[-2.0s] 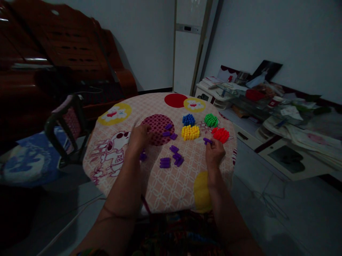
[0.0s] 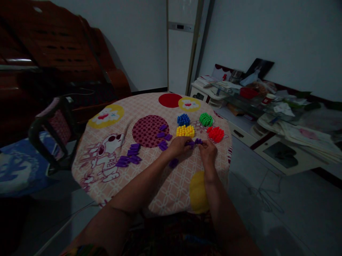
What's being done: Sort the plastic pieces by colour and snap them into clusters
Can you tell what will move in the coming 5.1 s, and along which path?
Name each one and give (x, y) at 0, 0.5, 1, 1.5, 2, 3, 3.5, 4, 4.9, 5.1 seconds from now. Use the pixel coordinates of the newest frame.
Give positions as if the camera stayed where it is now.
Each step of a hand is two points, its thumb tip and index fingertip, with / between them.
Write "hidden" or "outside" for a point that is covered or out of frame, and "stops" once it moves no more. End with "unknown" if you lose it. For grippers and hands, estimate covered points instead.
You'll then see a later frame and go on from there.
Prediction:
purple plastic piece: (134, 149) (134, 149) (134, 149) (134, 149) (154, 147) (177, 145) (193, 147) hidden hidden hidden
purple plastic piece: (135, 159) (135, 159) (135, 159) (135, 159) (160, 157) (164, 159) stops
purple plastic piece: (123, 161) (123, 161) (123, 161) (123, 162) (150, 156) (155, 152) (158, 149) stops
left hand: (189, 147)/(192, 143) (193, 144)/(196, 141) (193, 142)/(196, 139) (127, 145)/(125, 143) (147, 149)/(151, 145) (173, 148)/(173, 147) (193, 150)/(193, 149) (190, 147)/(190, 145) (169, 138)/(170, 135) (182, 137)/(183, 135)

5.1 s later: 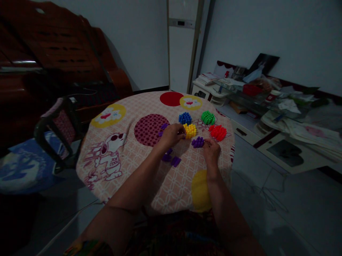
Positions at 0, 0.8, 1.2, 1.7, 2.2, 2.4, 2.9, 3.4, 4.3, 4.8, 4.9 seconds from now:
purple plastic piece: (165, 127) (165, 127) (166, 127) (168, 127) (190, 142) (190, 143) hidden hidden hidden hidden hidden
purple plastic piece: hidden (170, 144) (170, 144) (170, 144) (170, 144) (170, 144) (170, 144) (171, 142) (192, 147) hidden hidden
left hand: (183, 136)/(184, 134) (192, 138)/(196, 137) (170, 122)/(170, 117) (167, 128)/(168, 122) (189, 147)/(189, 143) (191, 148)/(191, 143) (191, 146)/(193, 137) (171, 144)/(170, 141) (192, 150)/(192, 149) (186, 146)/(187, 143) (177, 144)/(178, 142)

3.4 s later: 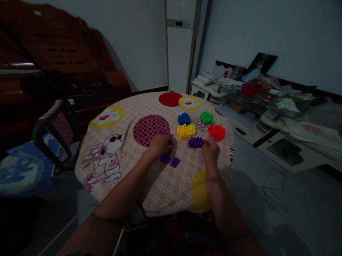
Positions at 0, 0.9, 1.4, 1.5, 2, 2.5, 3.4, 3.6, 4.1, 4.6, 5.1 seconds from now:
purple plastic piece: (175, 162) (175, 162) (175, 162) (175, 162) (175, 162) (175, 162) (175, 162) (175, 161) (185, 145) (188, 146) hidden
purple plastic piece: (170, 143) (191, 147) hidden hidden hidden hidden hidden hidden hidden hidden hidden
purple plastic piece: (168, 152) (168, 152) (168, 150) (168, 149) (169, 147) (205, 144) hidden hidden hidden hidden hidden
left hand: (170, 145)/(169, 142) (191, 150)/(191, 149) (185, 146)/(186, 143) (176, 144)/(177, 143) (167, 148)/(169, 146) (202, 146)/(203, 144) (176, 146)/(178, 145) (172, 164)/(178, 159) (188, 145)/(186, 147) (189, 141)/(186, 146) (163, 135)/(162, 134)

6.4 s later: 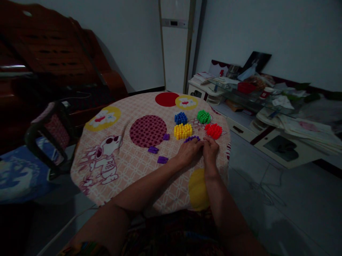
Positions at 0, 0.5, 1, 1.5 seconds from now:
purple plastic piece: (162, 160) (170, 155) (178, 149) (188, 149)
left hand: (202, 150)/(203, 147) (166, 161)/(170, 157) (180, 153)/(180, 153) (189, 151)/(190, 149)

